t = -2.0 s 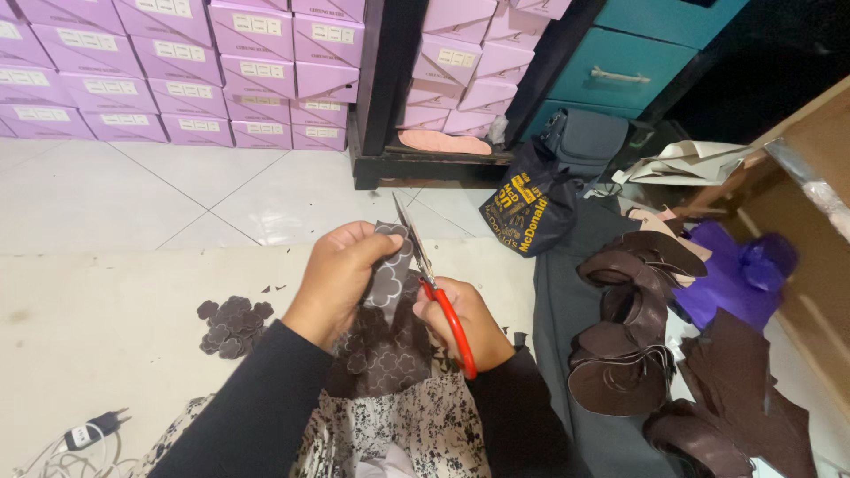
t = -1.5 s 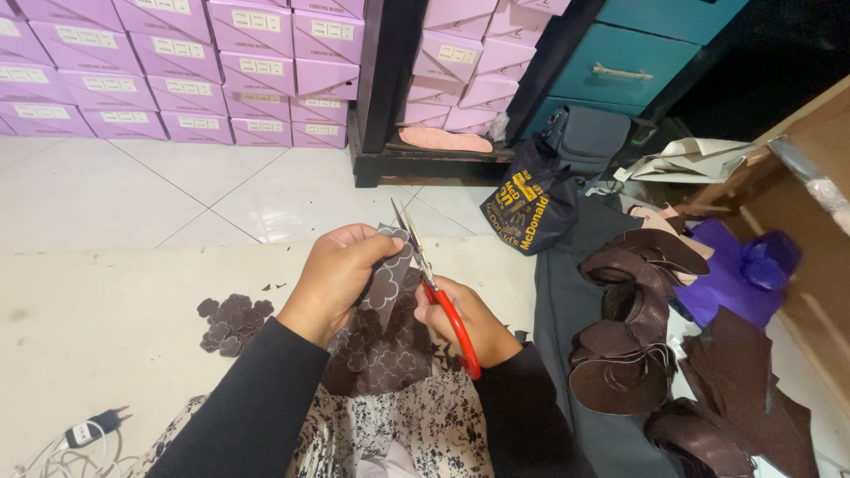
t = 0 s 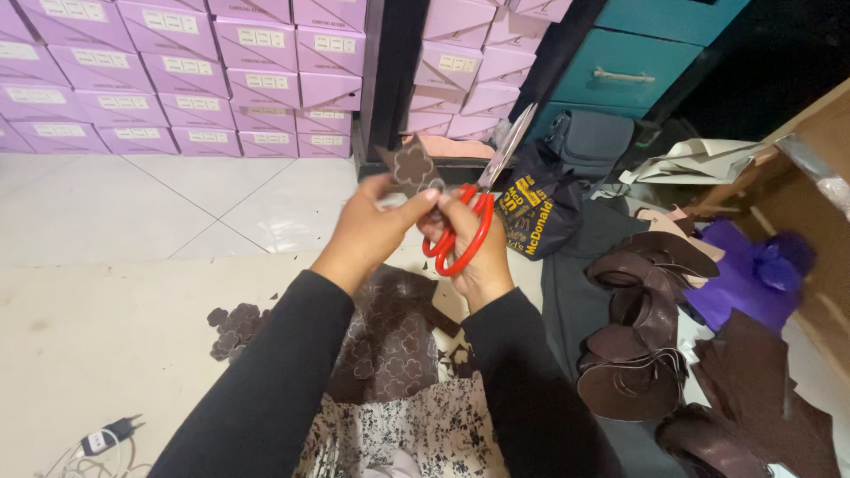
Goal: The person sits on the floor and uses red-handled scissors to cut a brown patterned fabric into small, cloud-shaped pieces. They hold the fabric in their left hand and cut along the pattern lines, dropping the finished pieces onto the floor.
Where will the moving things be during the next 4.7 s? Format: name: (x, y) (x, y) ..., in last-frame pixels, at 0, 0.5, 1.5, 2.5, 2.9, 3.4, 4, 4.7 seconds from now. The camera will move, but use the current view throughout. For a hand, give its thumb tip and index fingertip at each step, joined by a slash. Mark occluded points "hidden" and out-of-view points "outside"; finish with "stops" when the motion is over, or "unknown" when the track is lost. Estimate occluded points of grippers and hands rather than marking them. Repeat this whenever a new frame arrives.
red-handled scissors: (479, 194) (442, 253) (435, 267) (431, 267) (438, 262) (436, 269) stops
small brown flower-patterned fabric piece: (413, 167) (375, 197) (384, 198) (380, 198) (380, 195) (382, 197) (380, 195) (377, 210)
left hand: (430, 197)/(405, 183) (398, 219)/(401, 218) (409, 219)/(411, 213) (399, 221)/(402, 217) (403, 219)/(401, 219) (409, 223)/(405, 223) (406, 217)/(400, 218) (406, 222)/(409, 230)
right hand: (446, 197)/(444, 197) (419, 275)/(421, 277) (419, 282)/(419, 291) (418, 286)/(419, 295) (426, 281)/(428, 294) (422, 292)/(423, 295) (422, 290)/(426, 295) (424, 297)/(426, 298)

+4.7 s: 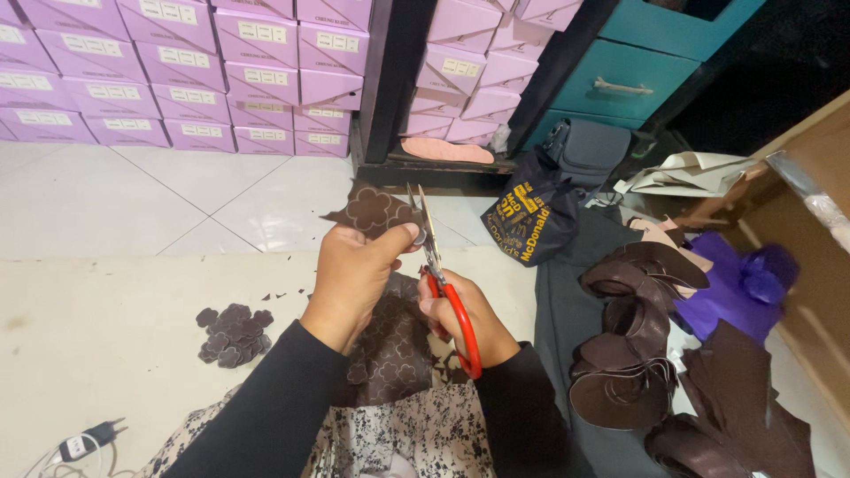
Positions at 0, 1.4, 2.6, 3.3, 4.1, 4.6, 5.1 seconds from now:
small brown flower-patterned fabric piece: (381, 215) (377, 224) (400, 202) stops
left hand: (411, 229)/(413, 236) (406, 225)/(409, 227) (395, 225)/(395, 235) (397, 226)/(392, 238) (394, 227)/(391, 238) (392, 225)/(390, 237) (398, 230)/(399, 241)
right hand: (426, 305)/(427, 305) (434, 294)/(432, 300) (414, 292)/(412, 306) (427, 289)/(413, 309) (421, 291)/(414, 310) stops

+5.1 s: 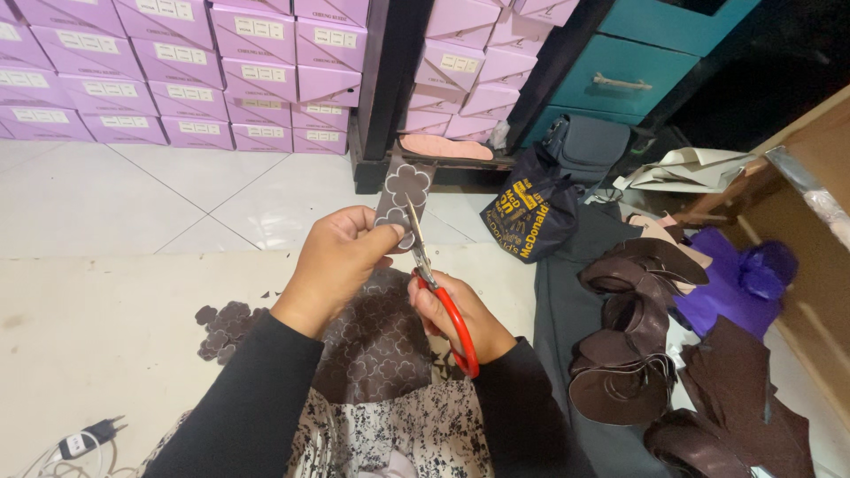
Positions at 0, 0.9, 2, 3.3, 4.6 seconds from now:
small brown flower-patterned fabric piece: (402, 198) (400, 201) (394, 210) (389, 210) (394, 202)
left hand: (397, 227)/(398, 238) (401, 229)/(400, 220) (411, 229)/(410, 219) (404, 226)/(401, 220) (393, 220)/(401, 226)
right hand: (419, 291)/(414, 307) (426, 288)/(419, 308) (424, 273)/(416, 295) (419, 271)/(422, 302) (414, 278)/(414, 304)

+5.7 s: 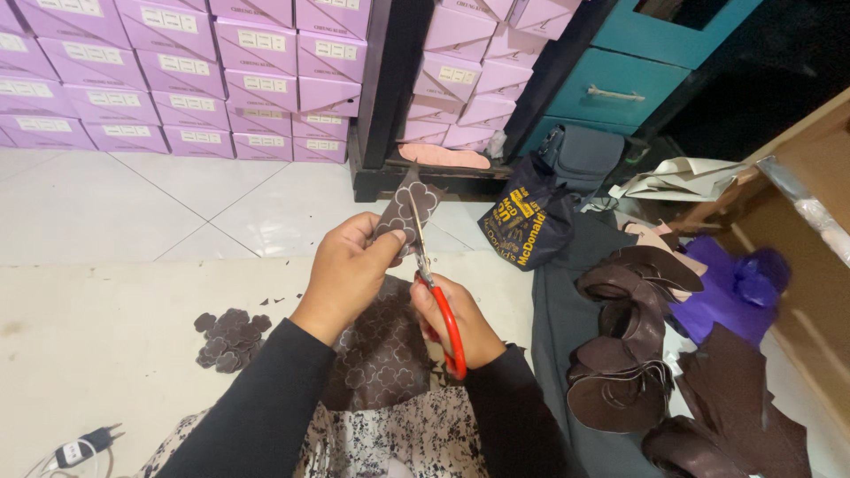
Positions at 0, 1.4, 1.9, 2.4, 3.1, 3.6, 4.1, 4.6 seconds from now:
small brown flower-patterned fabric piece: (409, 211) (421, 218) (419, 222) (418, 227) (416, 217) (413, 214) (407, 227) (408, 227)

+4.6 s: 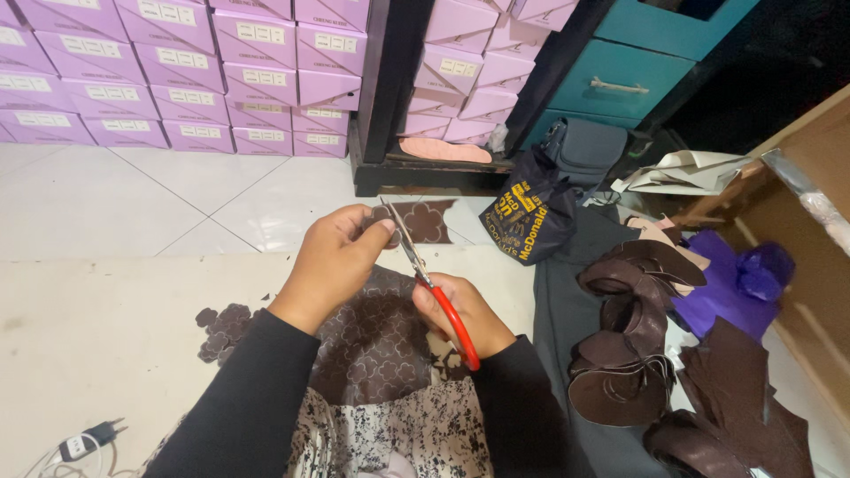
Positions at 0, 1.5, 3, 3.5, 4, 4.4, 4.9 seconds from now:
left hand: (386, 226)/(394, 234) (404, 235)/(402, 230) (402, 229)/(401, 227) (394, 229)/(395, 230) (396, 232)/(399, 238) (393, 235)/(393, 239) (406, 224)/(412, 232)
right hand: (417, 288)/(425, 313) (424, 283)/(423, 311) (421, 278)/(426, 304) (420, 282)/(426, 309) (419, 284)/(425, 311) (415, 287)/(424, 312) (416, 269)/(421, 300)

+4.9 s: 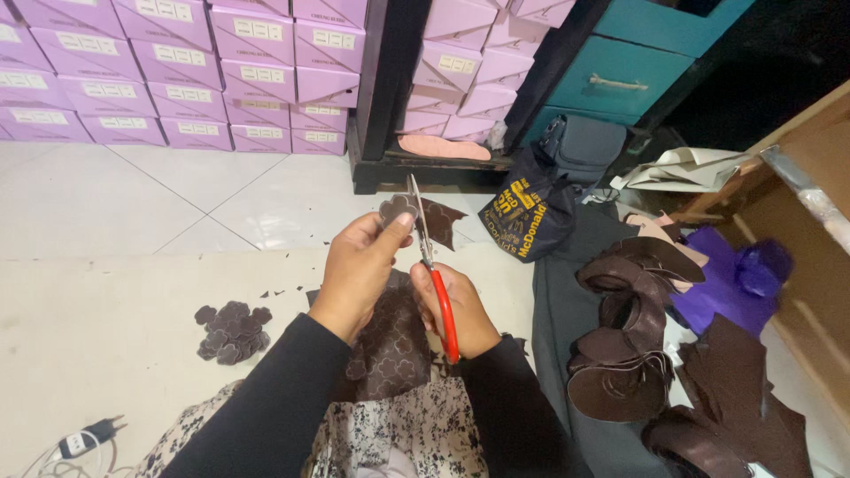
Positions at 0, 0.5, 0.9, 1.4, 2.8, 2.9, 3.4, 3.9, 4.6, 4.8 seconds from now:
small brown flower-patterned fabric piece: (416, 216) (414, 223) (409, 223) (405, 221) (401, 216) (399, 217) (398, 222) (397, 222) (390, 220) (397, 232)
left hand: (405, 221)/(412, 229) (405, 225)/(411, 227) (400, 222)/(407, 226) (402, 222)/(408, 223) (400, 223)/(407, 230) (399, 221)/(406, 229) (396, 219)/(399, 220) (401, 224)/(399, 221) (393, 221)/(389, 219) (400, 233)/(395, 230)
right hand: (416, 265)/(421, 296) (420, 267)/(425, 299) (421, 272)/(431, 302) (419, 272)/(420, 300) (423, 275)/(426, 298) (423, 276)/(427, 299) (422, 281)/(426, 306) (424, 277)/(416, 298) (427, 275)/(404, 307) (423, 280)/(403, 306)

